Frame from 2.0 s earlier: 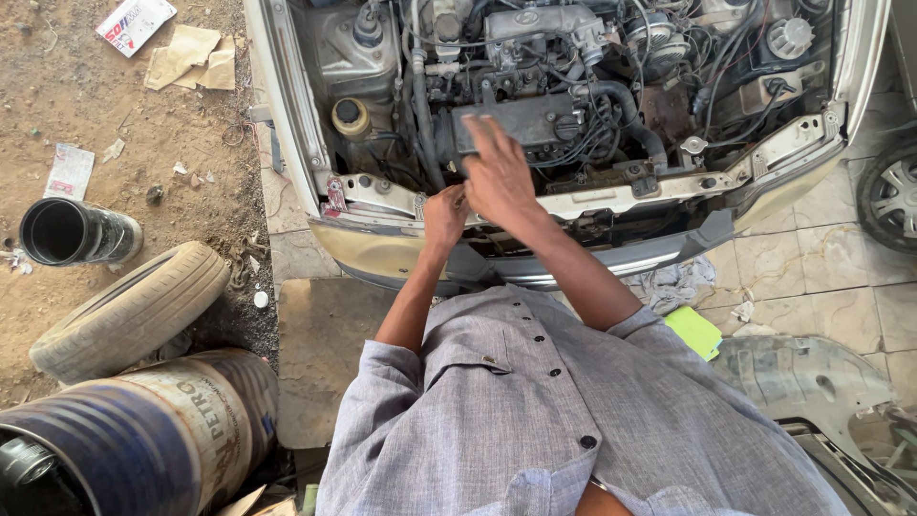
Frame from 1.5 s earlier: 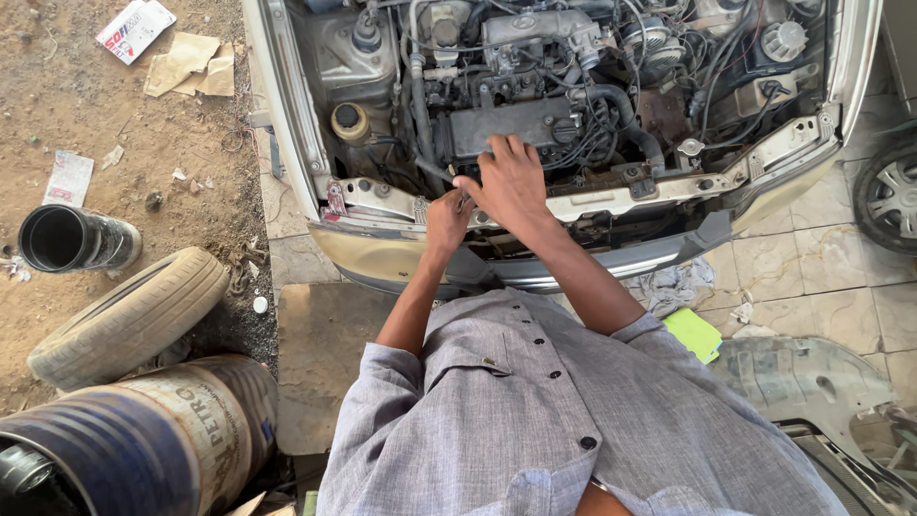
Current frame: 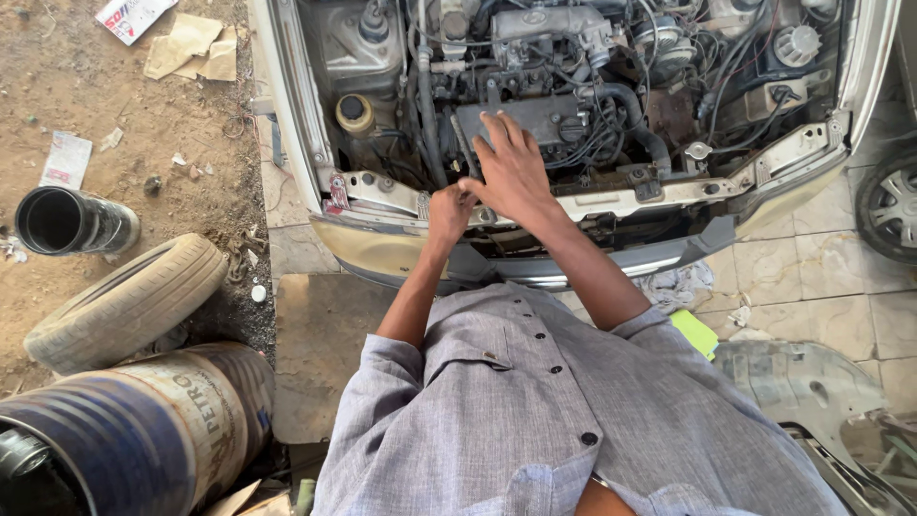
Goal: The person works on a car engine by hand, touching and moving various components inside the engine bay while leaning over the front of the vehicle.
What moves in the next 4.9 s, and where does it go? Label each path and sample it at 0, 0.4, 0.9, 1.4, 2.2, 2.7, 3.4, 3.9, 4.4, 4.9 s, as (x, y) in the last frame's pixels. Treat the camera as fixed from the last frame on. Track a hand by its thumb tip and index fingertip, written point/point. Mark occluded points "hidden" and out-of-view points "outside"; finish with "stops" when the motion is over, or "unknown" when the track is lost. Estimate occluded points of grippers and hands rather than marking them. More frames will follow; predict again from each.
T-handle socket wrench: (470, 166) (460, 172) (459, 176) (451, 185) (463, 183) (459, 201) (402, 203) (369, 236) (371, 228) (374, 227)
left hand: (478, 195)/(471, 189) (483, 197)/(475, 191) (476, 193)/(468, 194) (472, 195)/(465, 198) (471, 193)/(464, 196) (477, 198)/(470, 196) (426, 175)/(431, 179) (396, 225)/(407, 225) (401, 218)/(412, 218) (403, 217)/(414, 217)
right hand: (473, 179)/(473, 151) (470, 176)/(472, 157) (465, 181)/(484, 175) (470, 194)/(457, 184) (479, 192)/(471, 190) (480, 193)/(461, 182) (486, 200)/(487, 186) (479, 213)/(479, 212) (480, 218)/(477, 216) (480, 221)/(471, 216)

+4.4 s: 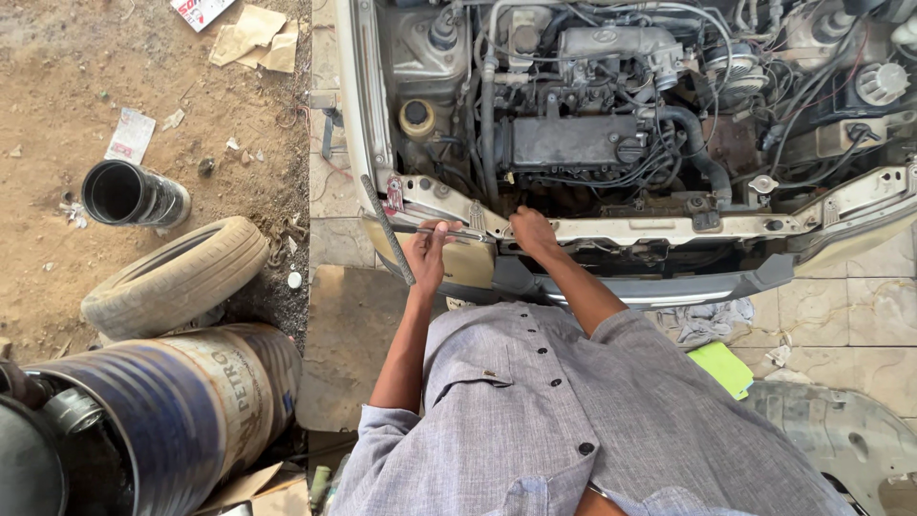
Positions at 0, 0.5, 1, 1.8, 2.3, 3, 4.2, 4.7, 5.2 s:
T-handle socket wrench: (410, 229) (413, 229) (417, 234) (540, 187) (612, 163) (602, 177) (614, 232) (617, 245) (540, 190)
small metal bolt: hidden hidden hidden (676, 170) (804, 79) hidden hidden hidden hidden
left hand: (441, 223)/(451, 223) (443, 221)/(453, 222) (447, 224)/(455, 224) (568, 189)/(571, 196) (645, 158)/(643, 168) (628, 174)/(627, 179) (593, 242)/(595, 234) (551, 258)/(552, 250) (494, 231)/(491, 208)
right hand: (515, 226)/(512, 223) (515, 229)/(506, 223) (508, 222)/(504, 217) (691, 163)/(694, 161) (833, 58)/(819, 56) unknown

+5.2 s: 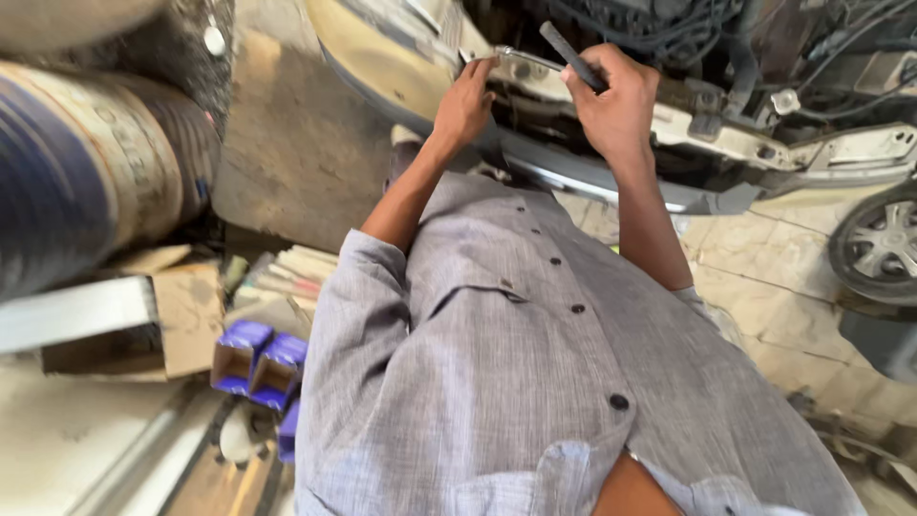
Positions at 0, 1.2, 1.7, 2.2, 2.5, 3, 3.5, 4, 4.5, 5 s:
T-handle socket wrench: (562, 64) (492, 11) (447, 30) (438, 3) outside outside outside outside outside outside
left hand: (489, 103)/(494, 72) (467, 52)/(472, 43) (455, 54)/(454, 58) (452, 52)/(452, 47) (457, 43)/(465, 38) outside outside (428, 32)/(412, 48) (416, 28)/(418, 27) (442, 6)/outside
right hand: (568, 77)/(584, 79) outside (422, 3)/outside outside outside outside outside outside outside outside

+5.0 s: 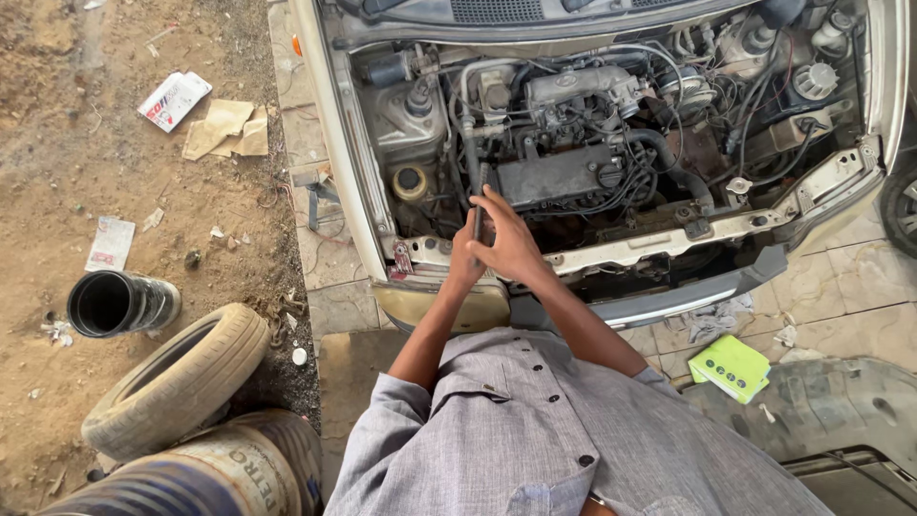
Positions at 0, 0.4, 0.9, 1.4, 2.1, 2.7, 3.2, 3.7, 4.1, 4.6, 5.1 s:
T-handle socket wrench: (479, 215) (477, 219) (487, 235) (495, 224) (478, 241) (485, 225) (478, 213) (478, 235) (479, 230) (468, 228) (483, 228)
left hand: (495, 237)/(488, 210) (490, 240)/(492, 230) (494, 246)/(495, 234) (496, 256)/(502, 232) (492, 242)/(491, 242) (492, 237)/(497, 228) (486, 238)/(485, 236) stops
right hand: (473, 244)/(475, 195) (511, 235)/(478, 215) (499, 223)/(496, 216) (494, 232)/(495, 198) (497, 243)/(472, 217) (475, 231)/(504, 214) (496, 238)/(484, 199) (497, 233)/(486, 223) (484, 225)/(506, 205) (489, 242)/(472, 211) (486, 230)/(511, 219)

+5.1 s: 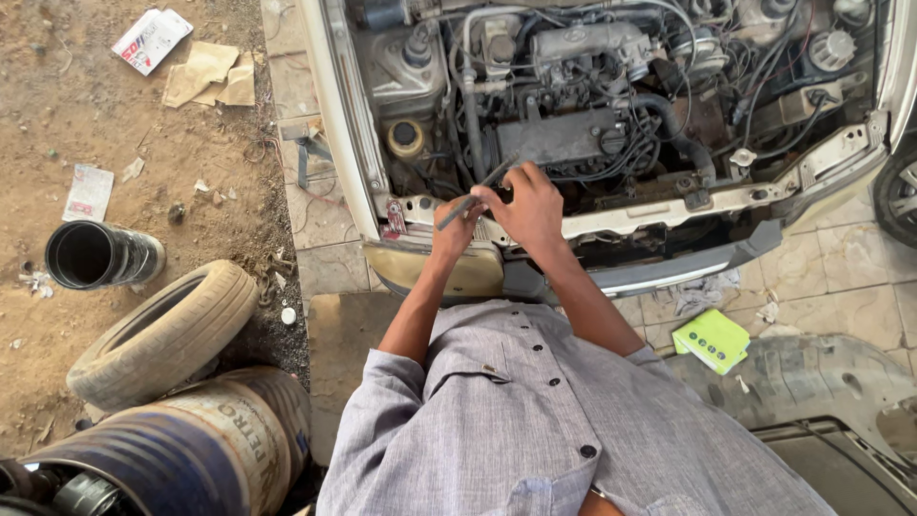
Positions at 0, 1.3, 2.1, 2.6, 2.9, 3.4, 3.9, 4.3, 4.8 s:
T-handle socket wrench: (476, 195) (482, 194) (475, 200) (476, 196) (476, 232) (476, 209) (488, 195) (483, 225) (479, 207)
left hand: (482, 209)/(477, 204) (483, 211)/(483, 199) (472, 216)/(473, 203) (487, 222)/(486, 220) (482, 229)/(488, 212) (485, 217)/(485, 213) (482, 213)/(482, 207) (477, 215)/(484, 203) (487, 213)/(490, 203)
right hand: (478, 196)/(505, 185) (480, 204)/(486, 175) (472, 201)/(507, 170) (489, 219)/(472, 206) (485, 218)/(477, 208) (490, 212)/(470, 187) (484, 195)/(504, 163) (492, 216)/(477, 216) (495, 209)/(480, 195)

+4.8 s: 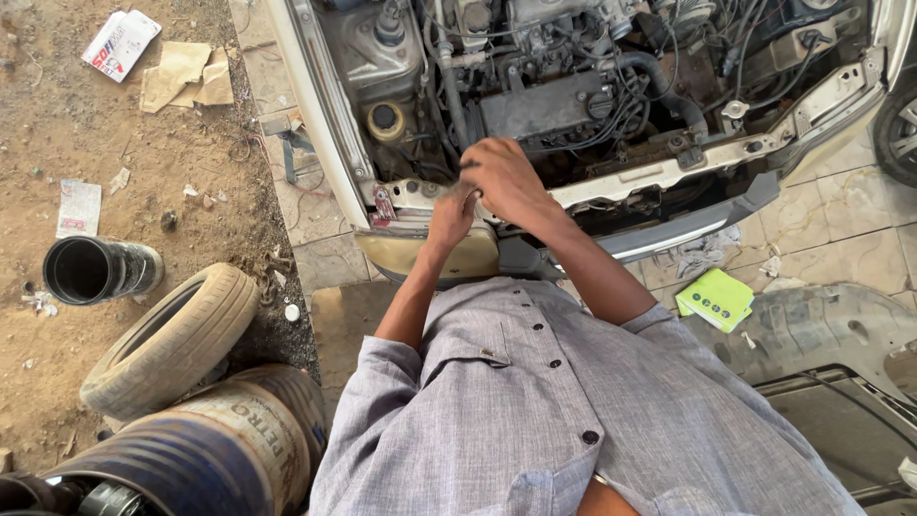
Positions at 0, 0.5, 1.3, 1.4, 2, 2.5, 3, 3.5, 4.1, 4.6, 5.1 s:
T-handle socket wrench: (464, 189) (465, 195) (447, 188) (447, 190) (451, 183) (452, 207) (465, 189) (450, 201) (445, 182) (464, 203) (463, 213)
left hand: (474, 195)/(476, 184) (469, 194)/(474, 181) (465, 193)/(467, 183) (466, 193)/(466, 186) (467, 194)/(468, 187) (473, 199)/(472, 197) (468, 200)/(470, 190) (470, 202)/(471, 196) (469, 198)/(471, 192) (470, 203)/(468, 200) (469, 201)/(473, 194)
right hand: (479, 189)/(463, 177) (465, 169)/(487, 152) (449, 174)/(485, 169) (451, 177)/(482, 164) (461, 180)/(476, 162) (472, 204)/(441, 195) (460, 189)/(465, 169) (460, 199)/(462, 181) (474, 193)/(457, 166) (455, 187)/(476, 127) (479, 199)/(439, 166)

